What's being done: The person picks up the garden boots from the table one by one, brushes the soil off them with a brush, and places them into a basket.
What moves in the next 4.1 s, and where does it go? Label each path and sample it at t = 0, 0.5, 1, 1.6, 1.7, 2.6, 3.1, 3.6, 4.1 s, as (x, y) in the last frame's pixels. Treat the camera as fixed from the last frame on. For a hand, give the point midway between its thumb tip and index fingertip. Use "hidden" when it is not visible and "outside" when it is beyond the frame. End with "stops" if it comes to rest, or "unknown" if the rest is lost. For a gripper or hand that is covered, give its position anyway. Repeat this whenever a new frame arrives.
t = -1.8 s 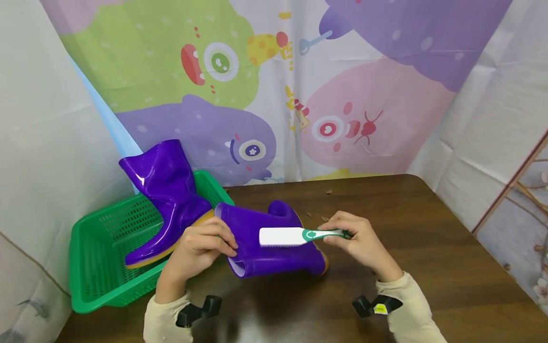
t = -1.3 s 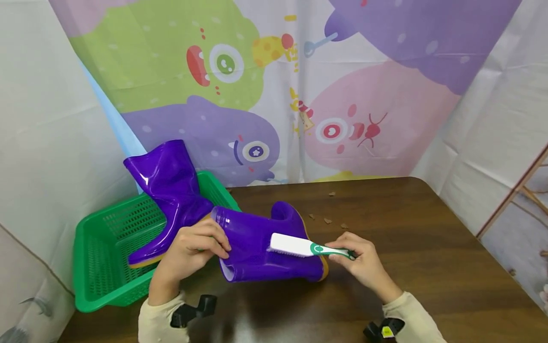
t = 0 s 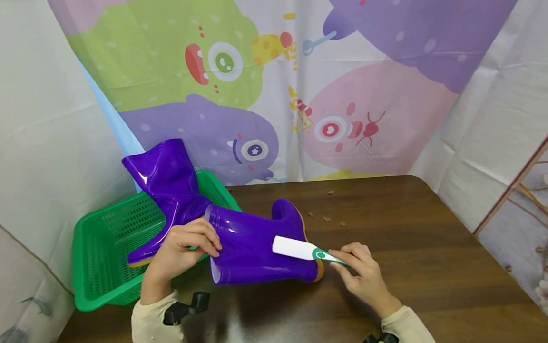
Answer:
white and green shoe brush: (312, 252) (338, 247) (345, 260) (351, 254) (352, 252) (343, 253) (352, 245) (336, 253) (340, 251)
right hand: (327, 254) (350, 250) (356, 259) (361, 255) (363, 254) (353, 256) (360, 250) (346, 257) (349, 255)

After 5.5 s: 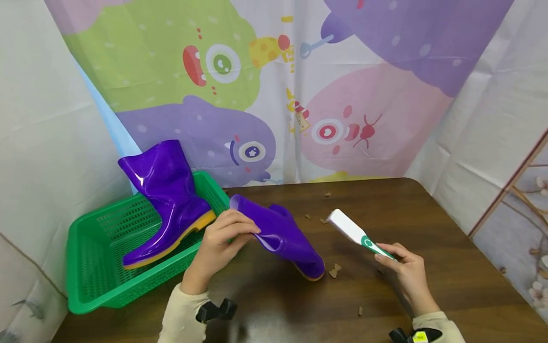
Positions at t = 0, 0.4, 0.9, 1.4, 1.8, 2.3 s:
purple rubber boot with yellow sole: (283, 237) (289, 239) (294, 235) (285, 232) (280, 209) (277, 202)
white and green shoe brush: (361, 238) (372, 233) (384, 230) stops
left hand: (255, 230) (269, 214) (285, 199) (277, 171) (262, 150) (266, 133)
right hand: (368, 245) (378, 242) (389, 240) stops

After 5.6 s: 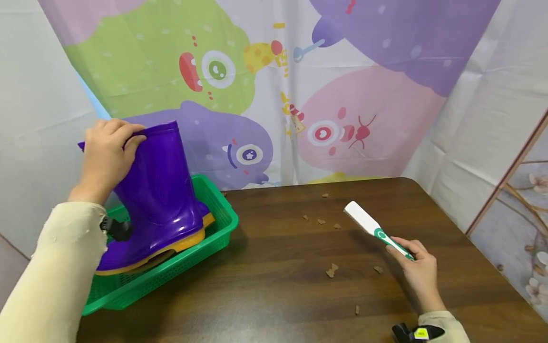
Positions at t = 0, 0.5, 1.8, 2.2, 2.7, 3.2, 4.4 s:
purple rubber boot with yellow sole: (158, 201) (171, 201) (173, 205) stops
white and green shoe brush: (376, 231) (376, 231) (374, 233) (374, 233) (379, 231) (387, 233) (388, 240)
left hand: (149, 134) (175, 135) (190, 157) (193, 157) (197, 158) (216, 168) (244, 201)
right hand: (382, 239) (382, 239) (380, 240) (381, 240) (386, 240) (391, 240) (394, 247)

